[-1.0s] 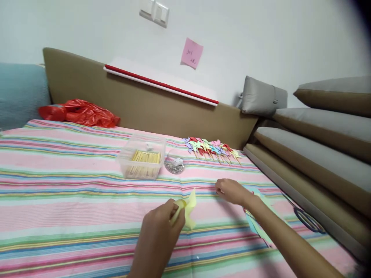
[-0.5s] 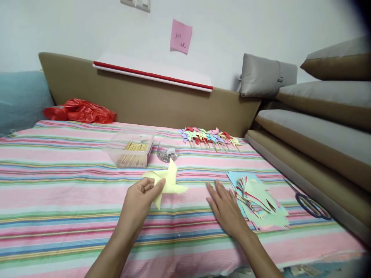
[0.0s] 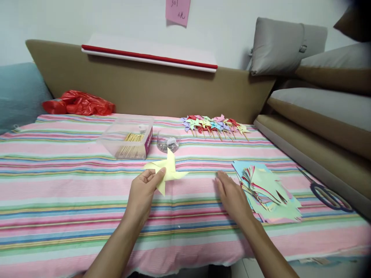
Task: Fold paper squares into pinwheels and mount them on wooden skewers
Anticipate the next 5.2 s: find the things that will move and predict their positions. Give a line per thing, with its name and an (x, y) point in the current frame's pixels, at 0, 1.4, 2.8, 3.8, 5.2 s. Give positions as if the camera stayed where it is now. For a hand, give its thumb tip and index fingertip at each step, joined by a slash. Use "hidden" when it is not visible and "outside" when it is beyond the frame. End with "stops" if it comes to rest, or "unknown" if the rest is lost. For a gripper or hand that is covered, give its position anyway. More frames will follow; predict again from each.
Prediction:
yellow paper pinwheel: (166, 171) (189, 181) (196, 180) (199, 182) (201, 204)
left hand: (167, 169)/(163, 177) (192, 183)/(179, 196) (198, 191)/(198, 183) (196, 191)/(196, 187) (193, 206)/(200, 197)
right hand: (218, 181)/(217, 173) (199, 190)/(193, 193) (200, 189)/(200, 189) (201, 187)/(197, 183) (208, 196)/(200, 195)

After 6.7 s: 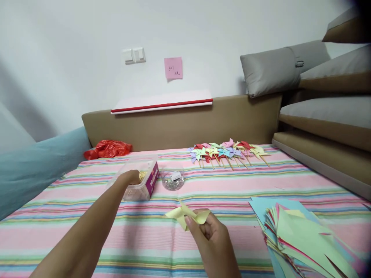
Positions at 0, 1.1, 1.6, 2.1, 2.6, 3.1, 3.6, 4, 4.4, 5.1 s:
yellow paper pinwheel: (187, 215) (201, 216) (186, 231) (180, 235) (181, 230) (172, 235) (161, 249) (161, 250) (160, 251) (194, 204)
wooden skewer: hidden (179, 207) (188, 216) (182, 218) (180, 216) (173, 221) (161, 231) (161, 232) (162, 236) (174, 215)
left hand: (148, 163)/(146, 158) (179, 214)/(181, 231) (179, 224)/(179, 229) (172, 228)/(172, 228) (168, 225)/(171, 225) (161, 230)/(161, 228) (157, 220)/(153, 232) (156, 220)/(150, 231) (156, 225)/(150, 232) (169, 218)/(174, 222)
right hand: (188, 214)/(188, 224) (200, 213)/(199, 206) (188, 224)/(188, 222) (182, 226)/(178, 225) (184, 223)/(180, 223) (176, 227)/(173, 229) (165, 237)/(159, 240) (166, 237)/(162, 242) (165, 240)/(164, 239) (191, 207)/(197, 200)

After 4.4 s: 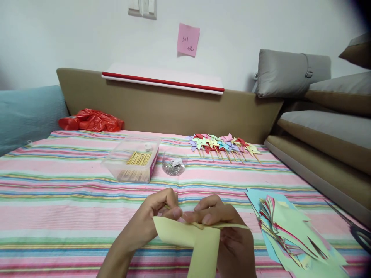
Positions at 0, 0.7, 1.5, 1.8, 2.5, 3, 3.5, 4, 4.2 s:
yellow paper pinwheel: (202, 239) (215, 190) (215, 186) (217, 188) (225, 230) (219, 203) (219, 186) (199, 164) (179, 158)
wooden skewer: (187, 221) (192, 200) (197, 200) (197, 201) (198, 206) (195, 197) (196, 189) (189, 182) (180, 185)
small metal pin: hidden hidden hidden hidden hidden hidden hidden (199, 163) (178, 156)
left hand: (180, 210)/(168, 217) (189, 202)/(191, 207) (194, 206)/(190, 220) (194, 207)/(193, 219) (181, 201)/(191, 193) (179, 196)/(190, 196) (181, 198)/(192, 191) (188, 193)/(189, 190) (185, 187)/(184, 185)
right hand: (206, 227)/(204, 226) (214, 193)/(216, 186) (219, 186)/(219, 178) (220, 187)/(216, 181) (223, 221)/(229, 210) (226, 204)/(230, 202) (222, 187)/(219, 183) (222, 183)/(214, 176) (180, 203)/(176, 211)

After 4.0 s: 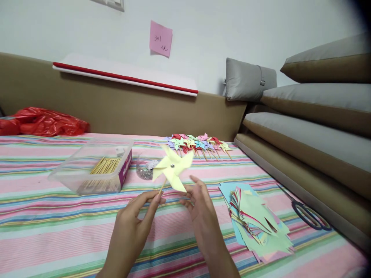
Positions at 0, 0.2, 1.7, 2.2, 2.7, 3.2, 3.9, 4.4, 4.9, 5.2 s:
yellow paper pinwheel: (173, 167) (151, 163) hidden hidden (226, 144) stops
wooden skewer: (162, 188) (153, 191) hidden hidden (230, 154) stops
small metal pin: (172, 166) (150, 161) hidden hidden hidden hidden hidden hidden hidden hidden
right hand: (192, 184)/(188, 178) (151, 212)/(147, 222) unknown

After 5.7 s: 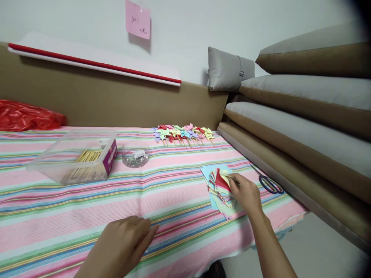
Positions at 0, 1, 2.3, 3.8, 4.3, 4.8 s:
light green paper square: (229, 178) (180, 197) (157, 188) (168, 192) (161, 193) (156, 193)
left hand: (154, 228)/(145, 244) (169, 205)/(172, 195) (162, 198)/(158, 188) (171, 203)/(170, 194) (158, 197)/(158, 200) (153, 196)/(154, 201)
right hand: (231, 180)/(227, 178) (184, 192)/(182, 183) (167, 201)/(167, 202) (172, 194)/(168, 188) (178, 193)/(175, 185) (165, 211)/(159, 213)

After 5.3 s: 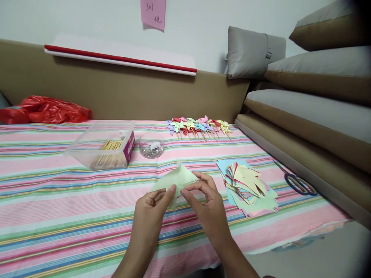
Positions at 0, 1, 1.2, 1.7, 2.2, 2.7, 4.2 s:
light green paper square: (176, 182) (177, 183) (175, 181) (176, 185) (180, 190) (190, 179) (178, 184)
left hand: (180, 188)/(178, 189) (182, 194)/(174, 196) (179, 187)/(171, 196) (176, 187)/(165, 202) (179, 195)/(163, 208) (189, 198)/(184, 187) (180, 190)/(177, 194)
right hand: (184, 189)/(185, 192) (181, 189)/(183, 193) (181, 191)/(182, 194) (195, 182)/(194, 179) (183, 197)/(179, 194) (191, 183)/(186, 178) (187, 190)/(187, 193)

